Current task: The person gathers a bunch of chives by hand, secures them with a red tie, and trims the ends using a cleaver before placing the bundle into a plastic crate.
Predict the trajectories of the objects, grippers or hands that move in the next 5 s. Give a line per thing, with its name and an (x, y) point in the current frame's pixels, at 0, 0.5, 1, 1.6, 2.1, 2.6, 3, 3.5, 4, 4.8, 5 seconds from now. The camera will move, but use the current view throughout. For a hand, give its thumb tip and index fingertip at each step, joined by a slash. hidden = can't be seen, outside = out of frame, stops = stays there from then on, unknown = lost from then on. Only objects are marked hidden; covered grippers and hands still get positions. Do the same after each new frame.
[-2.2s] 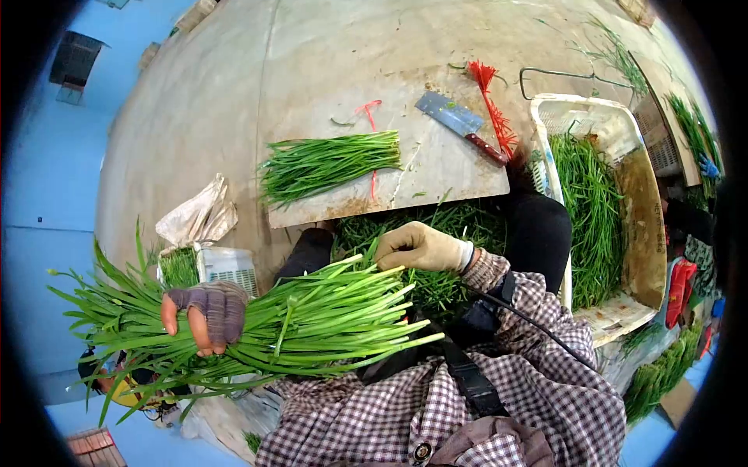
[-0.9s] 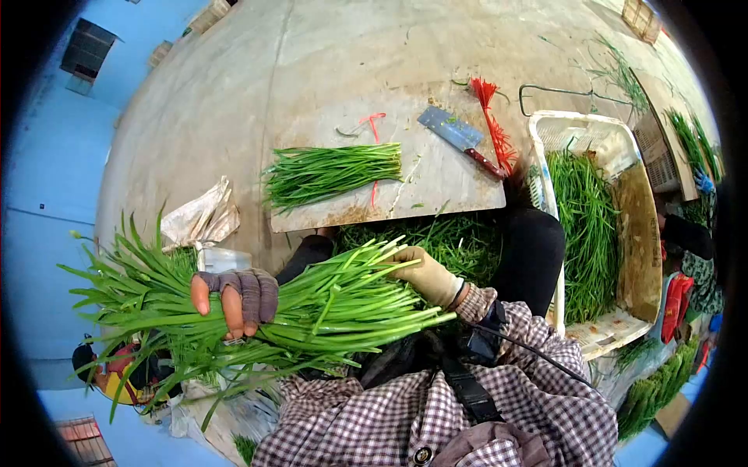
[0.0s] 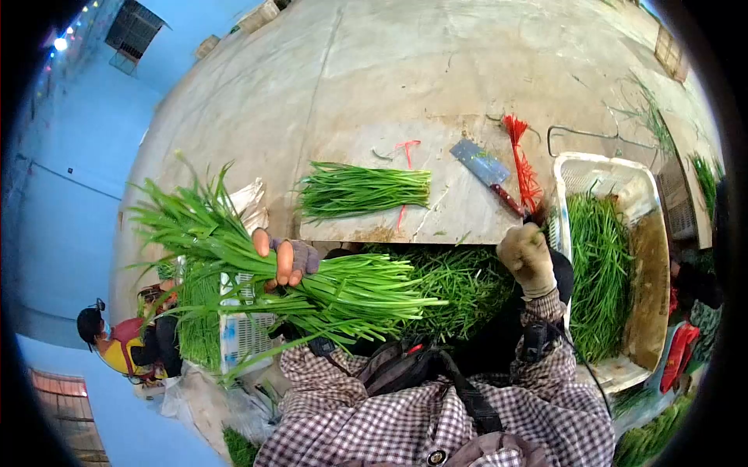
large bunch of green chives: (286, 274) (406, 161) (476, 175) (481, 167) (463, 179) (465, 183) (463, 177) (466, 184) (466, 184) (466, 184) (470, 167)
left hand: (270, 283)/(264, 249) (408, 203)/(424, 187) (476, 204)/(475, 180) (443, 213)/(449, 196) (449, 212)/(448, 208) (440, 209)/(434, 206) (437, 197)/(441, 199) (449, 220)/(435, 206) (443, 221)/(442, 213) (456, 211)/(432, 195) (483, 218)/(446, 188)
right hand: (491, 260)/(486, 258) (446, 236)/(462, 178) (472, 211)/(471, 202) (480, 165)/(468, 158) (490, 190)/(505, 178) (462, 216)/(472, 207) (462, 207)/(464, 211) (485, 219)/(487, 218) (466, 229)/(469, 222) (493, 233)/(493, 225) (484, 236)/(484, 227)

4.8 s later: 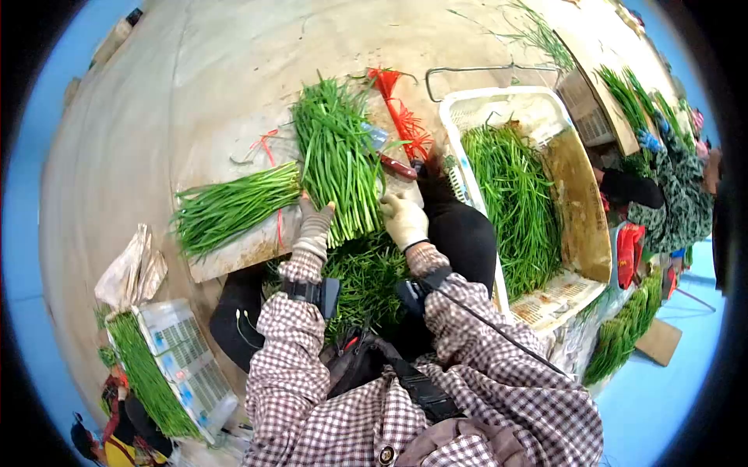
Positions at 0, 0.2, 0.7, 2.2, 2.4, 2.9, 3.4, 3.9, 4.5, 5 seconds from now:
large bunch of green chives: (339, 163) (338, 144) (340, 143) (333, 160) (335, 150) (335, 153) (335, 158) (336, 158) (331, 167) (332, 160)
left hand: (336, 198)/(305, 186) (369, 197)/(317, 177) (369, 201)/(320, 181) (324, 204)/(304, 198) (343, 190)/(321, 187) (362, 209)/(345, 189) (358, 209)/(311, 194) (358, 214)/(319, 200) (345, 204)/(326, 194) (350, 206)/(332, 191)
right hand: (386, 210)/(384, 200) (377, 214)/(374, 204) (373, 223)/(370, 216) (361, 190)/(379, 174) (344, 183)/(361, 176) (336, 193)/(341, 186) (343, 144)/(357, 140) (320, 38)/(323, 36) (347, 236)/(350, 227) (345, 197)/(351, 195)

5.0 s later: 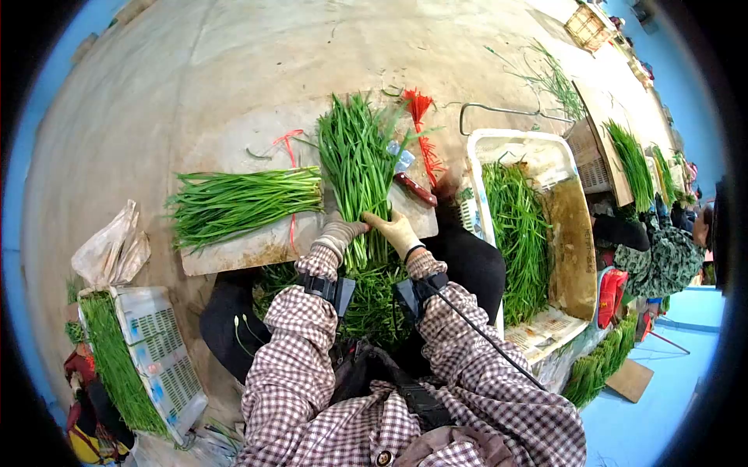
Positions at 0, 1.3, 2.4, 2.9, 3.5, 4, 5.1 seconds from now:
large bunch of green chives: (358, 173) (388, 105) (205, 223) (221, 217) (218, 223) (222, 217) (222, 217)
left hand: (368, 221)/(350, 203) (386, 188)/(385, 166) (250, 235)/(257, 216) (255, 236)/(263, 221) (244, 240)/(254, 218) (248, 243)/(259, 226) (247, 241)/(262, 224)
right hand: (369, 212)/(371, 210) (365, 195)/(371, 171) (233, 219)/(232, 202) (258, 171)/(260, 157) (278, 206)/(282, 201) (269, 222)/(270, 215) (299, 196)/(303, 193)

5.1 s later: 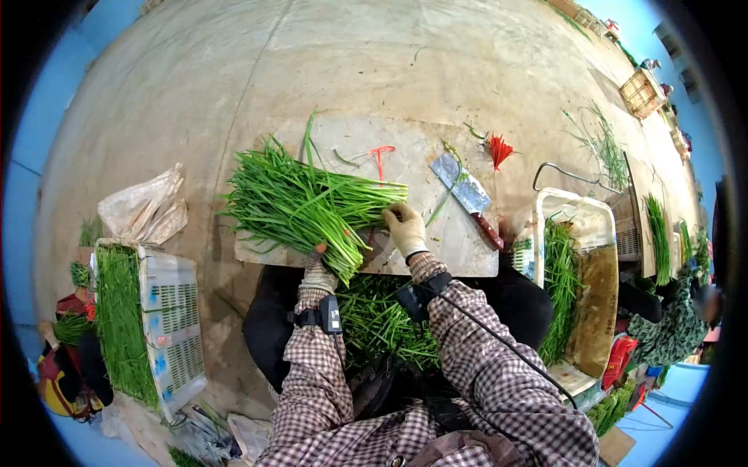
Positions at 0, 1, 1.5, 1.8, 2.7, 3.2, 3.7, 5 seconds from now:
large bunch of green chives: (298, 210) (289, 206) (312, 201) (299, 198) (313, 195) (323, 198) (313, 196) (316, 209)
left hand: (321, 241)/(336, 228) (309, 237)/(323, 224) (366, 202)/(374, 197) (365, 198)/(377, 197) (366, 231)/(373, 172) (361, 222)/(368, 182) (359, 213)/(365, 183) (370, 230)/(373, 188)
right hand: (383, 211)/(387, 209) (340, 221)/(336, 209) (377, 214)/(366, 182) (381, 229)/(362, 174) (387, 212)/(378, 183) (444, 209)/(438, 204) (385, 192)/(382, 187) (372, 274)/(368, 261)

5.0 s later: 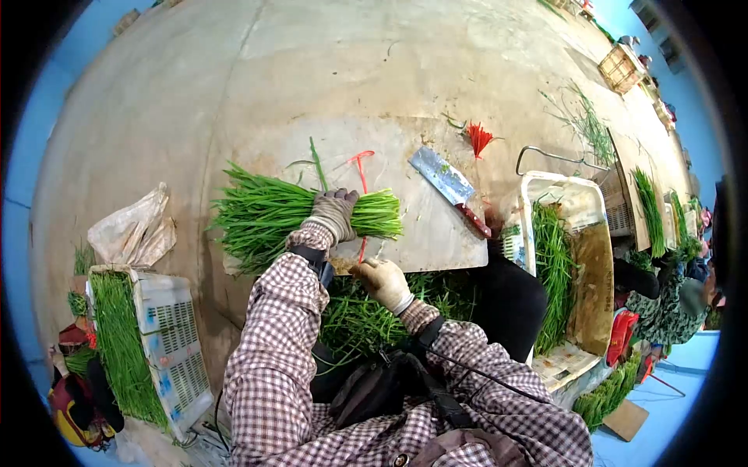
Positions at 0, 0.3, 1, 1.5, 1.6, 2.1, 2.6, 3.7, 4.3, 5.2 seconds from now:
red tie: (362, 175) (362, 175) (361, 245) (360, 195) (356, 195) (361, 203) (362, 205) (369, 210) (369, 201) (371, 211)
left hand: (354, 232)/(353, 189) (352, 233)/(353, 189) (353, 230)/(352, 191) (367, 236)/(355, 190) (369, 230)/(355, 193) (368, 229)/(355, 192) (368, 227)/(352, 189) (364, 224)/(357, 193) (369, 228)/(359, 195) (371, 233)/(357, 199)
right hand: (360, 276)/(354, 264) (390, 257)/(386, 237) (360, 266)/(357, 260) (349, 171)/(349, 180) (347, 169)/(344, 176) (383, 185)/(386, 178) (359, 191)/(354, 185) (367, 219)/(373, 219) (360, 198)/(373, 197) (373, 183)/(371, 179)

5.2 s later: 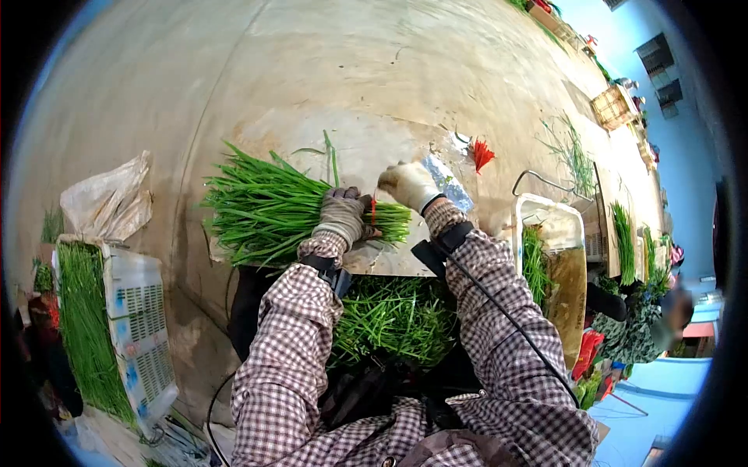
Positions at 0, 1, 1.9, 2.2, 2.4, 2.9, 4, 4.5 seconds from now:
large bunch of green chives: (298, 210) (301, 209) (307, 224) (309, 223) (308, 221) (308, 218) (296, 218) (302, 210)
red tie: (373, 210) (369, 228) (374, 239) (375, 238) (371, 233) (367, 222) (372, 231) (373, 232)
left hand: (378, 233)/(365, 196) (364, 230)/(358, 193) (359, 238)/(368, 219) (358, 237)/(367, 218) (357, 231)/(364, 211) (358, 230)/(364, 207) (362, 228)/(362, 200) (367, 215)/(366, 192)
right hand: (385, 183)/(384, 179) (359, 269)/(353, 272) (395, 213)/(385, 202) (373, 212)/(367, 204) (377, 198)/(369, 189) (391, 217)/(388, 213) (375, 199)/(377, 199) (393, 245)/(385, 249)

